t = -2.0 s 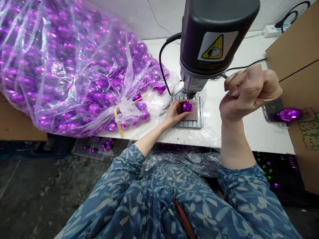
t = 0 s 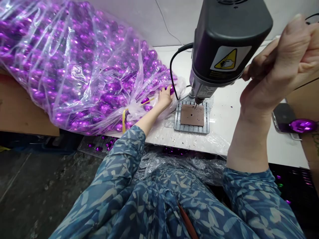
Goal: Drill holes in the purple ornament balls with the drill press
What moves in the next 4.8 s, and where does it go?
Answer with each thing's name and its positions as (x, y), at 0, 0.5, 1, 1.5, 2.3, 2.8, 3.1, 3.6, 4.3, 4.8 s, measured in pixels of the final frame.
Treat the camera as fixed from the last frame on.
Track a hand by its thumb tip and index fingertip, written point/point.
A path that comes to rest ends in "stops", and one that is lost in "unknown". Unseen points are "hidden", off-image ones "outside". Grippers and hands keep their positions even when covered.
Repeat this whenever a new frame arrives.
shiny purple ornament ball: (170, 90) (164, 92) (182, 110) (191, 109) (194, 113) (195, 112) (195, 112) (194, 112) (194, 112) (179, 160)
drill press feed lever: (247, 73) (245, 74) (245, 76) (246, 76) (247, 76) (243, 82) (239, 86) (236, 89) (242, 79) (246, 70)
left hand: (172, 94)/(172, 89) (168, 90)/(165, 87) (182, 108)/(180, 103) (192, 113)/(188, 104) (195, 118)/(193, 106) (196, 117)/(192, 107) (196, 117)/(192, 107) (196, 117)/(192, 108) (197, 117)/(192, 108) (184, 174)/(183, 164)
right hand: (299, 19)/(275, 61) (305, 21)/(275, 62) (304, 22)/(277, 60) (301, 25)/(278, 61) (302, 21)/(273, 60) (291, 47)/(264, 77) (275, 73)/(253, 98) (253, 93)/(247, 108) (295, 43)/(260, 80) (297, 12)/(278, 53)

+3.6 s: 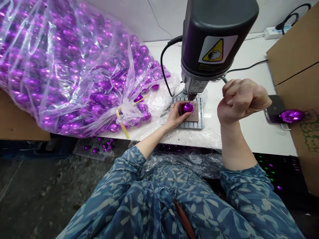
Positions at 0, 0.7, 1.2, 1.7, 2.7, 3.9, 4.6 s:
shiny purple ornament ball: (188, 108) (188, 108) (177, 155) hidden hidden hidden hidden
shiny purple ornament ball: (156, 86) (156, 86) (156, 86) (153, 85) (166, 108) (180, 103) (186, 105)
drill press feed lever: (227, 82) (232, 71) (235, 61) (237, 60) (236, 62) (238, 65) (238, 66)
left hand: (191, 113)/(186, 104) (192, 113)/(186, 104) (182, 169)/(181, 160) (158, 89)/(161, 84) (165, 98)/(169, 101) (184, 105)/(176, 98) (188, 109)/(183, 100)
right hand: (243, 85)/(238, 101) (281, 29)/(250, 71) outside/(266, 42) outside/(265, 44) outside/(262, 46) outside/(260, 40) outside/(267, 42)

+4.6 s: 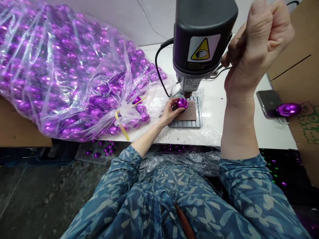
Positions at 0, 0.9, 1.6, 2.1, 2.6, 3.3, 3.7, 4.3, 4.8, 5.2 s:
shiny purple ornament ball: (182, 104) (184, 106) (183, 106) (183, 106) (183, 106) (169, 136) hidden hidden hidden hidden
shiny purple ornament ball: hidden hidden hidden hidden hidden hidden hidden hidden (158, 101) (174, 104)
drill press feed lever: (225, 62) (225, 62) (219, 76) (218, 78) (219, 76) (226, 58) (225, 58) (225, 58) (224, 58) (224, 61)
left hand: (186, 108)/(180, 99) (189, 113)/(185, 103) (188, 112)/(184, 102) (188, 112)/(184, 102) (188, 112)/(184, 102) (180, 144)/(182, 138) (164, 125)/(168, 124) (150, 90)/(152, 85) (155, 96)/(157, 97) (176, 104)/(173, 101)
right hand: outside/(251, 39) outside/(248, 40) (255, 56)/(228, 86) (240, 79)/(233, 93) (243, 65)/(227, 90) outside/(238, 43) unknown

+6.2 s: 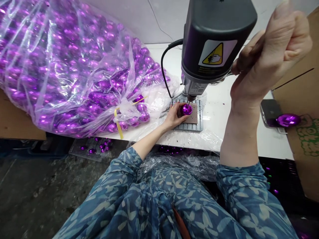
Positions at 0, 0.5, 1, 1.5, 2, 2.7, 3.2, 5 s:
drill press feed lever: (235, 70) (232, 74) (226, 82) (225, 85) (224, 86) (234, 68) (224, 83) hidden
left hand: (189, 116)/(187, 105) (189, 116)/(187, 105) (189, 116)/(187, 105) (189, 117)/(188, 105) (190, 117)/(187, 105) (190, 117)/(187, 105) (190, 116)/(188, 105) (157, 99)/(156, 101)
right hand: (290, 4)/(261, 50) (278, 24)/(257, 64) (257, 69)/(243, 96) (240, 88)/(239, 103) (235, 96)/(237, 107) (274, 5)/(270, 46) (256, 69)/(248, 93) unknown

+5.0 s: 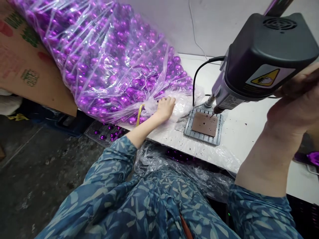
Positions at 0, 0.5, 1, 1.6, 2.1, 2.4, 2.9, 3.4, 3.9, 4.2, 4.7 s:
shiny purple ornament ball: hidden (177, 99) (186, 117) (190, 118) (201, 117) (202, 118) (206, 122) stops
drill press feed lever: hidden hidden hidden (279, 94) (280, 93) (279, 94) (280, 95) (271, 102) (263, 106) (260, 108) (259, 109)
left hand: (179, 105)/(177, 107) (180, 102)/(179, 98) (184, 109)/(186, 112) (190, 113)/(191, 113) (202, 118)/(199, 112) (204, 122)/(200, 113) (208, 129)/(207, 117) stops

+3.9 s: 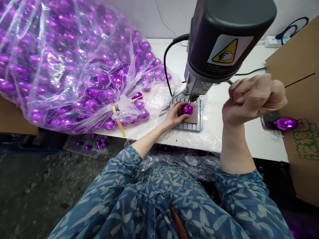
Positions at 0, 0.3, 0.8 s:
right hand: (260, 79)/(249, 101) (246, 93)/(241, 104) (244, 94)/(236, 107)

